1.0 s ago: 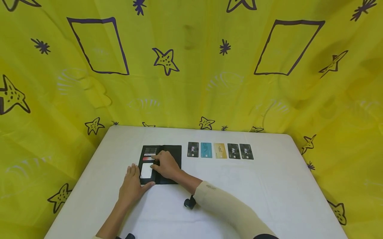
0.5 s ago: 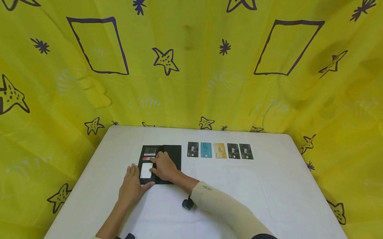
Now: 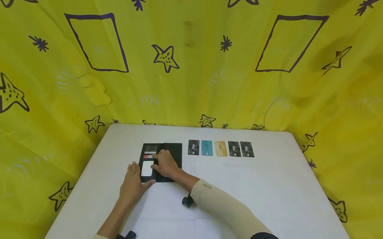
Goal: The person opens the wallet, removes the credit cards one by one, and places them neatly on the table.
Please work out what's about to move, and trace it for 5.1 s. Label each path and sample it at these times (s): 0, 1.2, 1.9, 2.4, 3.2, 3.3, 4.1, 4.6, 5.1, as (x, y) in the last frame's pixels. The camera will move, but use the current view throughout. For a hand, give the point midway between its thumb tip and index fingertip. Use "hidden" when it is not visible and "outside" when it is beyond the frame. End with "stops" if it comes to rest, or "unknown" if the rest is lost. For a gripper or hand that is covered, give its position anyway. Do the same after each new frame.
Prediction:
red and white card: (148, 157) (147, 157) (149, 155) (149, 155) (149, 155) (149, 154) (150, 151) (152, 145) (156, 147)
right hand: (154, 160) (156, 157) (157, 154) (157, 153) (156, 153) (156, 151) (157, 147) (160, 139) (164, 139)

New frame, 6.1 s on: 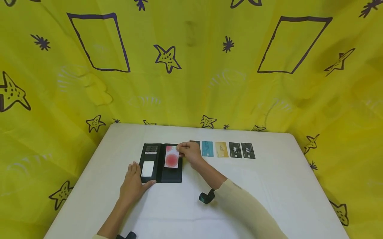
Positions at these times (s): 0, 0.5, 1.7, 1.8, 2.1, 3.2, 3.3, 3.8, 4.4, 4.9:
red and white card: (172, 157) (185, 160) (193, 167) (193, 167) (193, 167) (193, 167) (193, 167) (194, 164) stops
right hand: (179, 148) (193, 152) (199, 159) (199, 159) (199, 159) (198, 163) (198, 163) (188, 156) (164, 155) (158, 156)

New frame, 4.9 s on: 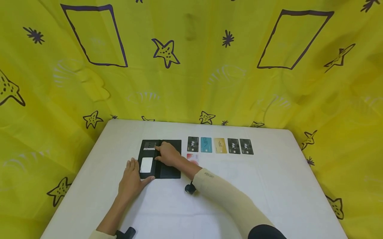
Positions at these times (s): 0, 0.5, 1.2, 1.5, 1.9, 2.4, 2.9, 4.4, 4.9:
pale lilac patterned card: (150, 149) (150, 149) (149, 149) (149, 149) (149, 149) (148, 147) (149, 147) (149, 142) (151, 139)
right hand: (157, 153) (156, 154) (156, 150) (157, 150) (157, 150) (157, 147) (155, 145) (156, 136) (158, 133)

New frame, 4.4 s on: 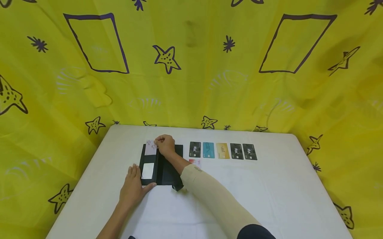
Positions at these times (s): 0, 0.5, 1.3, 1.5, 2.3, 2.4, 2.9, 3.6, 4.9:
pale lilac patterned card: (151, 147) (152, 145) (160, 149) (165, 152) (182, 166) (185, 168) (204, 172) (211, 172) (209, 170)
right hand: (157, 142) (159, 138) (166, 139) (171, 142) (188, 156) (191, 157) (212, 164) (219, 165) (214, 166)

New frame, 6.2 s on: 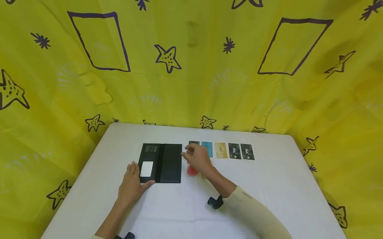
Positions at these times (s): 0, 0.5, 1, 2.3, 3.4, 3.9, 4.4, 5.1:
black VIP card: hidden hidden hidden (150, 150) (151, 148) (151, 148) (151, 145) (155, 141)
right hand: (186, 152) (166, 152) (158, 154) (157, 152) (159, 147) (157, 146) (159, 142) (163, 133)

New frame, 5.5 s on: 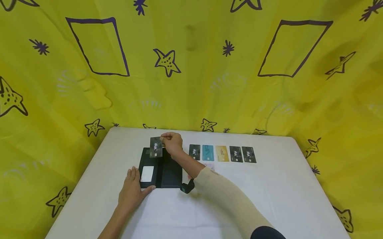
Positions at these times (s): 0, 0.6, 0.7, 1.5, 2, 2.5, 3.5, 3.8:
black VIP card: (156, 147) (168, 156) (169, 157) (181, 167) (193, 173) (205, 173) (224, 175) (225, 175)
right hand: (163, 138) (175, 146) (176, 147) (188, 157) (201, 163) (213, 164) (232, 167) (233, 167)

